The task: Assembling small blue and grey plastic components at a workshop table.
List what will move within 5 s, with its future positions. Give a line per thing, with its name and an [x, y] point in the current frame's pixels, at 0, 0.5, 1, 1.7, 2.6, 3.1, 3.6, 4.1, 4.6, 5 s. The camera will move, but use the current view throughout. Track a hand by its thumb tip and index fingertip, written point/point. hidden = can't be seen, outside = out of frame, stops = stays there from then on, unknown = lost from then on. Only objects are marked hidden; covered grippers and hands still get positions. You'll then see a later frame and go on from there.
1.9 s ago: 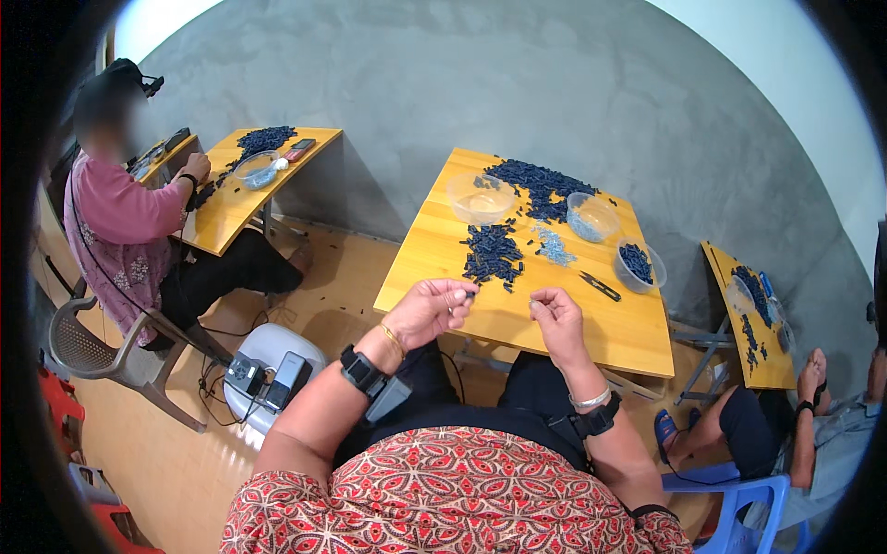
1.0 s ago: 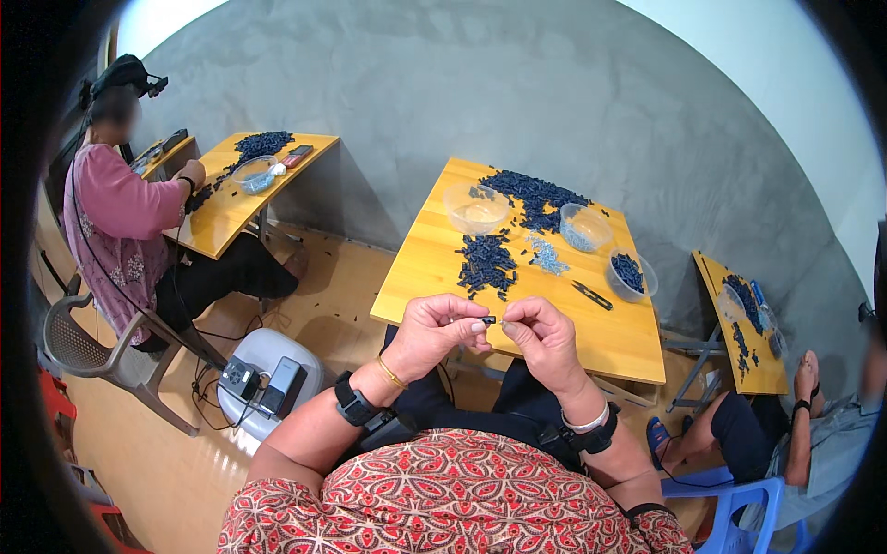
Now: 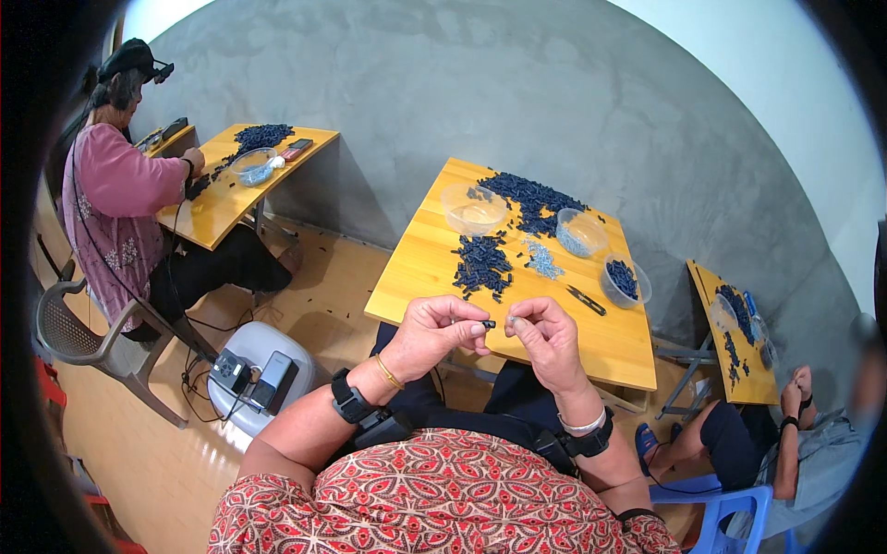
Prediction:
small dark blue plastic component: [488, 324] [491, 325] [499, 324] [500, 327] [488, 318] [425, 284] [414, 303] [411, 302] [415, 307] [427, 306]
left hand: [476, 329]/[482, 322] [478, 330]/[485, 323] [485, 331]/[492, 323] [487, 334]/[492, 326] [473, 321]/[479, 319] [418, 292]/[426, 286] [404, 305]/[414, 302] [401, 305]/[410, 302] [407, 311]/[416, 307] [417, 307]/[427, 304]
right hand: [513, 324]/[512, 316] [517, 322]/[515, 315] [523, 328]/[521, 317] [511, 333]/[512, 329] [503, 334]/[497, 325] [485, 297]/[481, 294] [470, 301]/[467, 296] [483, 324]/[479, 320] [497, 299]/[497, 296] [496, 301]/[500, 300]

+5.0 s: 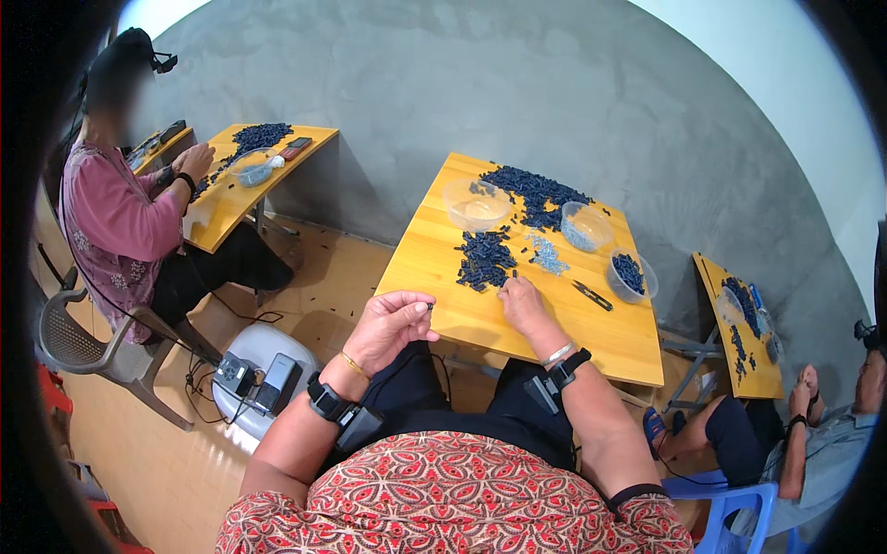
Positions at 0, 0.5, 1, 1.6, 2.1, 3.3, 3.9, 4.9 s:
small dark blue plastic component: [430, 306] hidden hidden hidden hidden [509, 327] stops
small dark blue plastic cap: hidden hidden hidden [492, 336] [504, 308] [530, 328] [522, 333] [522, 325]
left hand: [419, 308]/[430, 304] [405, 253]/[409, 248] [470, 262]/[472, 256] [449, 278]/[452, 276] [448, 281]/[453, 281] [496, 327]/[510, 324] [501, 332]/[510, 326] [504, 326]/[510, 319]
right hand: [500, 298]/[504, 297] [498, 295]/[499, 294] [495, 304]/[495, 300] [503, 333]/[500, 330] [504, 315]/[502, 312] [537, 334]/[537, 327] [525, 337]/[529, 332] [529, 329]/[531, 320]

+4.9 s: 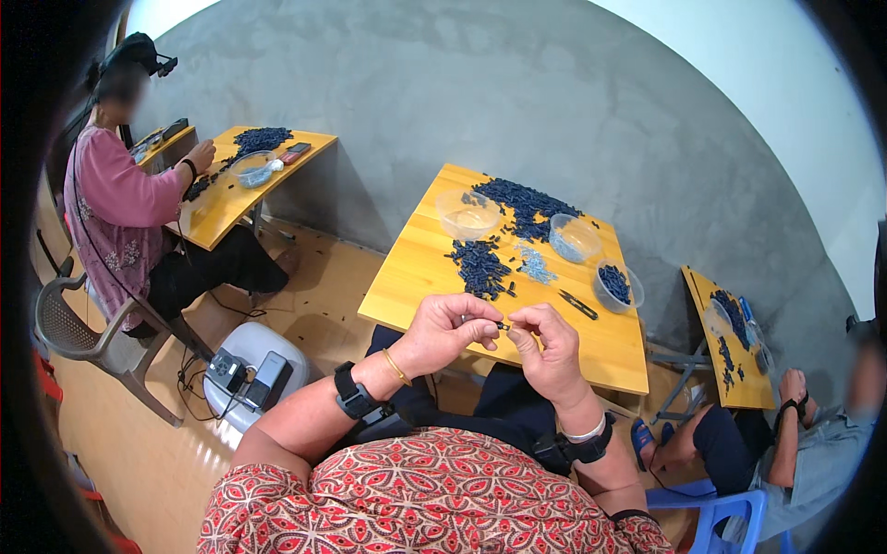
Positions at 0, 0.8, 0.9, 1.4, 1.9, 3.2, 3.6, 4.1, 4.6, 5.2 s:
small dark blue plastic component: [499, 325] [507, 312] [508, 313] [498, 330] hidden [483, 301] [492, 303] [493, 313] [488, 306] [484, 300]
small dark blue plastic cap: [506, 327] [513, 319] [513, 320] hidden hidden hidden [496, 305] [494, 307] [491, 308] [486, 303]
left hand: [489, 327]/[495, 321] [499, 315]/[507, 310] [501, 315]/[509, 311] [492, 334]/[497, 329] [489, 339]/[492, 338] [481, 311]/[484, 310] [483, 311]/[487, 307] [485, 313]/[488, 312] [479, 307]/[484, 306] [471, 296]/[477, 299]
right hand: [512, 331]/[515, 322] [515, 323]/[517, 322] [515, 324]/[517, 325] [502, 337]/[505, 335] [505, 317]/[503, 314] [484, 319]/[489, 304] [496, 311]/[499, 303] [499, 313]/[500, 309] [494, 307]/[496, 302] [491, 307]/[492, 303]

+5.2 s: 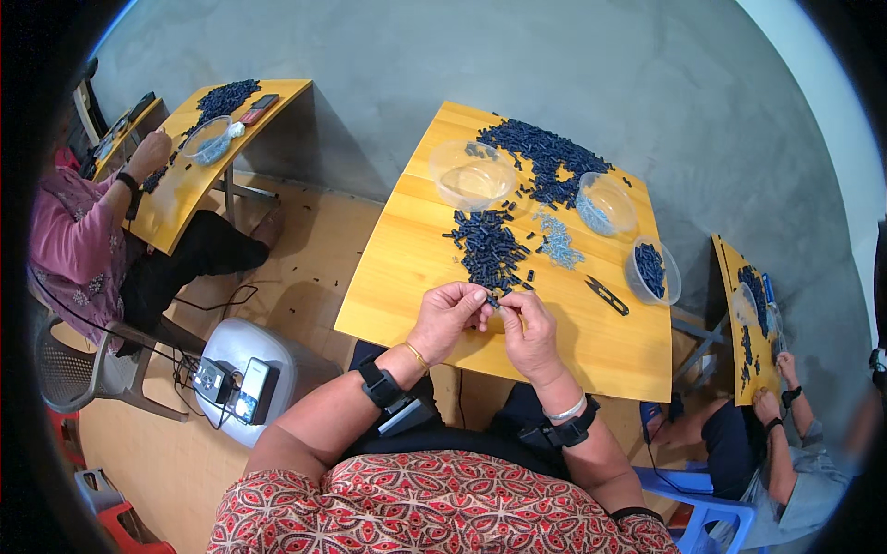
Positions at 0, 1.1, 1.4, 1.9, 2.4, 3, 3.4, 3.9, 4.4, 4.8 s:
small dark blue plastic component: hidden hidden hidden hidden [471, 318] [449, 300] [470, 287] [480, 304] [481, 304] hidden
left hand: [477, 295]/[485, 298] [483, 299]/[487, 303] [482, 300]/[484, 304] [478, 307]/[481, 312] [415, 268]/[441, 278] [440, 306]/[440, 301] [462, 296]/[460, 292] [472, 327]/[471, 324] [481, 331]/[473, 326] [493, 319]/[474, 317]
right hand: [503, 311]/[504, 305] [498, 315]/[500, 315] [499, 314]/[505, 313] [494, 321]/[497, 313] [587, 287]/[588, 281] [501, 324]/[503, 321] [522, 300]/[526, 296] [503, 296]/[504, 291] [501, 302]/[498, 295] [525, 293]/[527, 289]

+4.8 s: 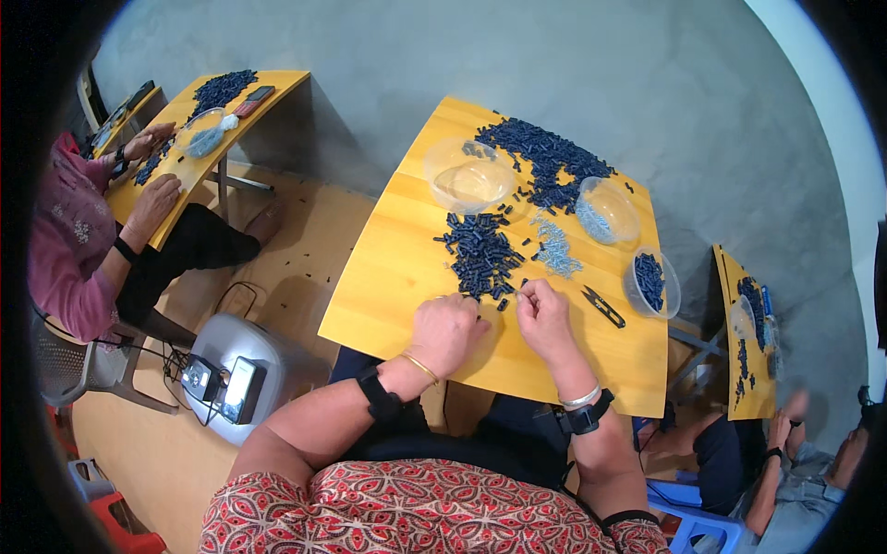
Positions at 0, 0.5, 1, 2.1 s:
small dark blue plastic component: [502, 305] [520, 296] [523, 311] [532, 322]
left hand: [484, 328]/[465, 325] [476, 336]/[468, 333] [504, 313]/[487, 312] [498, 322]/[497, 315]
right hand: [519, 301]/[521, 298] [528, 297]/[533, 296] [541, 298]/[543, 300] [546, 322]/[546, 317]

